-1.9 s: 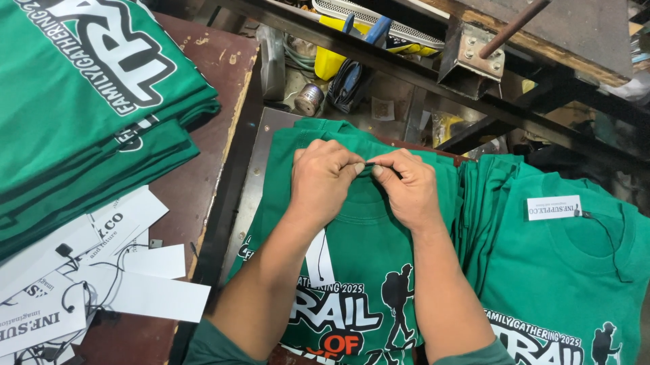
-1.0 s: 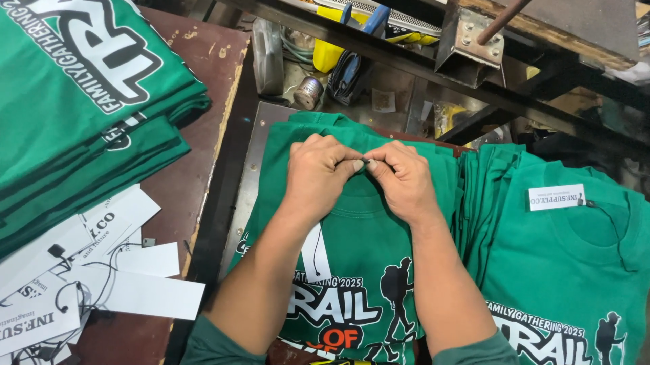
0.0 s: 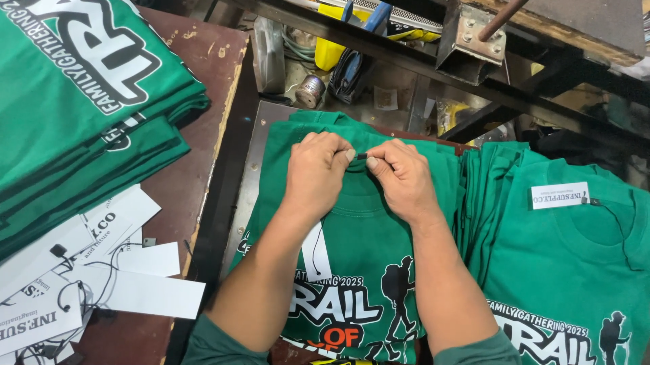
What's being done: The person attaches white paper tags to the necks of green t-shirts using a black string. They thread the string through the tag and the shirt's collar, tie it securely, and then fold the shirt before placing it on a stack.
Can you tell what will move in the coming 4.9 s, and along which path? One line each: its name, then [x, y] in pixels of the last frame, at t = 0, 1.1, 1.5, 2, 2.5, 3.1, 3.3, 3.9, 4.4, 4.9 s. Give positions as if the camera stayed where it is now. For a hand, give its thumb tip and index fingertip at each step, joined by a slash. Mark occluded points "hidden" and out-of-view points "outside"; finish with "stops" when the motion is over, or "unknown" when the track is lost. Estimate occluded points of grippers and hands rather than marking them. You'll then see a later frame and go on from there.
green printed t-shirt: [351, 241] [351, 243] [373, 262] [377, 274] [384, 280] [378, 278] [375, 275] [383, 300] [394, 320] [389, 317]
white paper tag with black string: [315, 250] [316, 251] [323, 247] [338, 227] [376, 202] [369, 205] stops
left hand: [348, 153]/[349, 157] [358, 160]/[354, 159] [342, 140]/[350, 127] [345, 130]/[341, 126] [348, 129]/[343, 129] outside/[438, 314] [409, 346]/[427, 316] [410, 304]/[440, 268] [444, 350]/[466, 331] [376, 342]/[410, 327]
right hand: [368, 156]/[366, 161] [371, 156]/[369, 159] [411, 145]/[404, 154] [439, 180]/[446, 189] [503, 202]/[508, 213] [455, 244]/[459, 243] [440, 237]/[447, 231] [459, 261]/[465, 251] [478, 254]/[444, 225] [418, 258]/[419, 226]

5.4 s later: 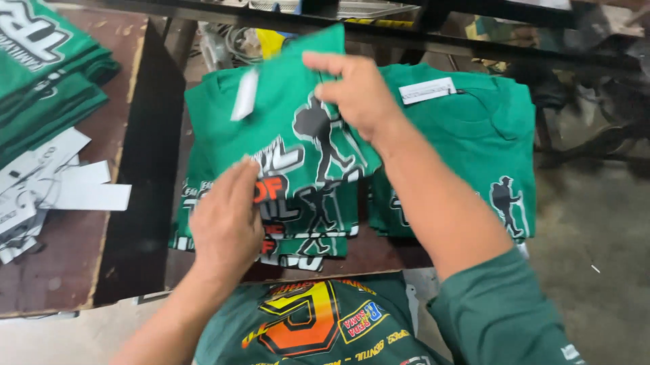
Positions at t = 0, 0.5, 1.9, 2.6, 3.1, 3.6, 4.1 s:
green printed t-shirt: [295, 127] [452, 149] [444, 162] [461, 148] stops
white paper tag with black string: [245, 94] [436, 104] [443, 110] stops
white paper tag with black string: [17, 211] [17, 211] [17, 211] [17, 211] [17, 211] outside outside
left hand: [239, 204]/[253, 164] [460, 212]/[467, 191] [458, 127]/[448, 86] [226, 164]/[181, 123] [21, 196]/outside [49, 199]/[25, 180] [10, 187]/[16, 192]
right hand: [318, 97]/[306, 55] [511, 162]/[508, 131] [469, 121]/[485, 92] [249, 145]/[246, 104] [67, 191]/[45, 151] [53, 179]/[60, 178] [45, 176]/[43, 179]

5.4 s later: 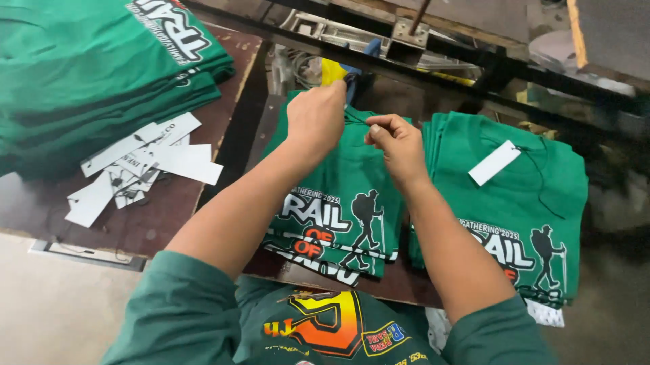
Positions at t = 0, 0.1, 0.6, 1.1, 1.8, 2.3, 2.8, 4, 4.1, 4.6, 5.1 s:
white paper tag with black string: hidden hidden [326, 138] [337, 149] [286, 139] [293, 142] [313, 142] [313, 136] [315, 134] [316, 126] [319, 124]
left hand: [333, 100]/[334, 104] [333, 121]/[334, 122] [323, 139]/[325, 122] [337, 147]/[344, 138] [361, 139]/[360, 115] [348, 116]/[348, 115] [329, 102]/[330, 101] [338, 113]/[334, 116] [337, 110]/[335, 112] [335, 100]/[333, 102] [341, 108]/[339, 110]
right hand: [372, 129]/[367, 122] [382, 140]/[376, 133] [396, 140]/[393, 133] [359, 143]/[346, 129] [355, 117]/[356, 112] [365, 103]/[362, 98] [346, 116]/[347, 117] [349, 106]/[349, 113] [348, 108]/[348, 112] [347, 105]/[348, 109] [345, 101]/[345, 106]

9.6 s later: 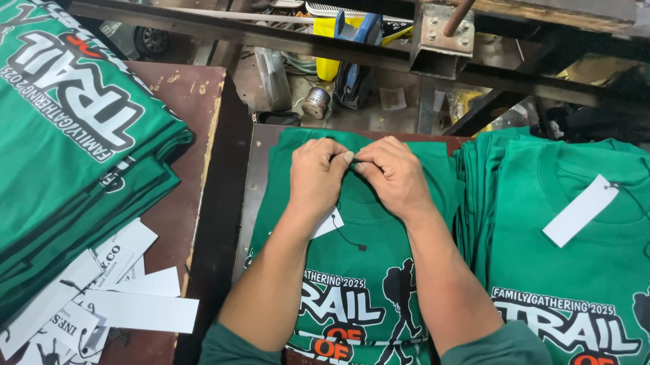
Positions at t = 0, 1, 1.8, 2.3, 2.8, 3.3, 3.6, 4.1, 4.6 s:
white paper tag with black string: [326, 224] [327, 225] [328, 224] [321, 216] [335, 200] [339, 205] [355, 187] [355, 182] [357, 192]
green printed t-shirt: [354, 250] [355, 250] [354, 251] [354, 248] [360, 239] [366, 238] [368, 238] [364, 237] [359, 230]
left hand: [349, 155]/[345, 162] [355, 159]/[347, 163] [349, 151]/[352, 147] [346, 154]/[351, 143] [347, 142]/[348, 146] [360, 152]/[364, 136] [369, 133]/[358, 126] [337, 130]/[331, 119] [399, 136]/[393, 128]
right hand: [355, 161]/[357, 165] [358, 160]/[360, 165] [377, 142]/[375, 151] [415, 137]/[408, 147] [464, 171]/[470, 176] [473, 195]/[473, 200] [491, 202]/[493, 209] [497, 215]/[501, 224] [492, 226]/[492, 232]

